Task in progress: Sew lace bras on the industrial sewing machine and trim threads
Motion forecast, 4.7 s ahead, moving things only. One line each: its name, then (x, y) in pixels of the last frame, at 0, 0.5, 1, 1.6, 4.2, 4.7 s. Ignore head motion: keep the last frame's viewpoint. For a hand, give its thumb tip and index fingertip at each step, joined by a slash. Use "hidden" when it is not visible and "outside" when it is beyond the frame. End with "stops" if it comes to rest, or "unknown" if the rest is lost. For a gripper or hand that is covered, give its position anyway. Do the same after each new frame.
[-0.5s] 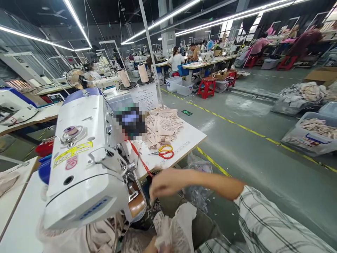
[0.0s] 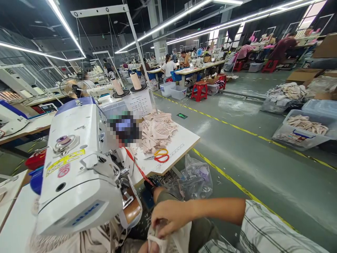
pale pink lace bra: (171, 239) (163, 243) (154, 247) (148, 235) (140, 228) (141, 227)

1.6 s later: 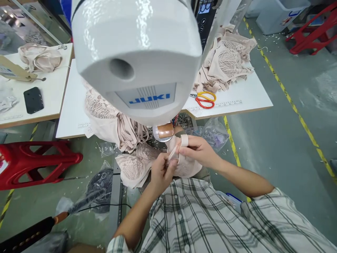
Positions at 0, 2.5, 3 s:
pale pink lace bra: (182, 159) (174, 148) (174, 148)
left hand: (174, 160)/(173, 161) (163, 134)/(167, 129) (160, 135)/(164, 130)
right hand: (177, 151)/(173, 156) (167, 110)/(167, 110) (166, 110)/(164, 108)

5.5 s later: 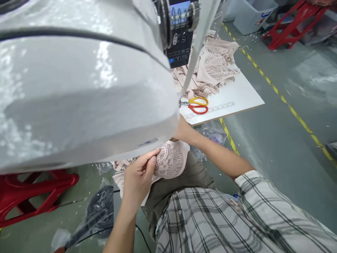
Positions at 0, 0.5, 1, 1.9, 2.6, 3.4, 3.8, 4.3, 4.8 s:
pale pink lace bra: (168, 160) (169, 160) (164, 162) (187, 172) (166, 190) (153, 177) (167, 180) (165, 179) (152, 175)
left hand: (153, 157)/(159, 151) (151, 157)/(156, 151) (144, 156)/(144, 153) (168, 169)/(165, 166) (96, 179)/(103, 193) (115, 174)/(122, 177) (160, 181)/(160, 186) (170, 185)/(173, 171) (164, 178)/(165, 187)

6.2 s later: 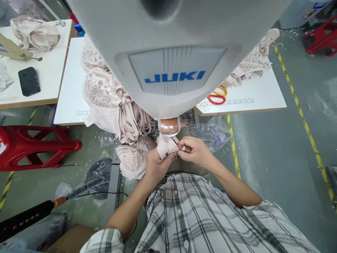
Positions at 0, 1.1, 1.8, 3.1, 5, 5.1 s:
pale pink lace bra: (167, 147) (170, 147) (172, 147) (152, 134) (161, 132) (159, 132)
left hand: (176, 152)/(175, 157) (177, 154)/(177, 154) (180, 147)/(175, 151) (164, 141)/(172, 127) (172, 135)/(172, 119) (174, 135)/(174, 118)
right hand: (179, 151)/(179, 153) (183, 150)/(187, 150) (182, 149)/(180, 151) (175, 126)/(174, 126) unknown

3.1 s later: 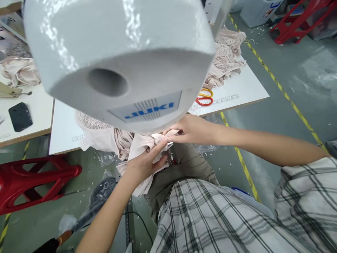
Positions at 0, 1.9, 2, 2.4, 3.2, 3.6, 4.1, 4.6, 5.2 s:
pale pink lace bra: (148, 149) (156, 145) (155, 145) (156, 144) (175, 149) (187, 155) (175, 158) (172, 157) (175, 157)
left hand: (162, 153)/(166, 139) (168, 146)/(165, 131) (170, 146)/(166, 129) (170, 147)/(165, 131) (198, 168)/(180, 151) (188, 168)/(186, 169) (176, 156)/(177, 165) (173, 155)/(176, 164) (172, 153)/(172, 158)

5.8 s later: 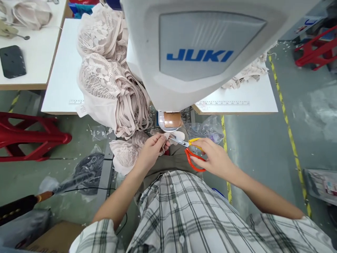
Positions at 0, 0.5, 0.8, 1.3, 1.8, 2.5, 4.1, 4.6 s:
pale pink lace bra: (168, 141) (163, 142) (161, 141) (160, 143) (161, 144) (177, 141) (156, 126) (158, 126)
red and yellow scissors: (191, 150) (191, 154) (184, 151) (177, 148) (198, 136) hidden (225, 91) hidden
left hand: (170, 136)/(168, 142) (163, 137)/(165, 142) (161, 135)/(158, 142) (163, 138)/(159, 146) (159, 136)/(159, 143) (165, 147)/(164, 142) (172, 137)/(171, 121) (172, 135)/(171, 117)
right hand: (192, 155)/(188, 147) (192, 158)/(188, 149) (185, 159)/(182, 147) (179, 153)/(175, 143) (198, 134)/(195, 128) (189, 128)/(191, 133) (177, 98)/(174, 98) unknown

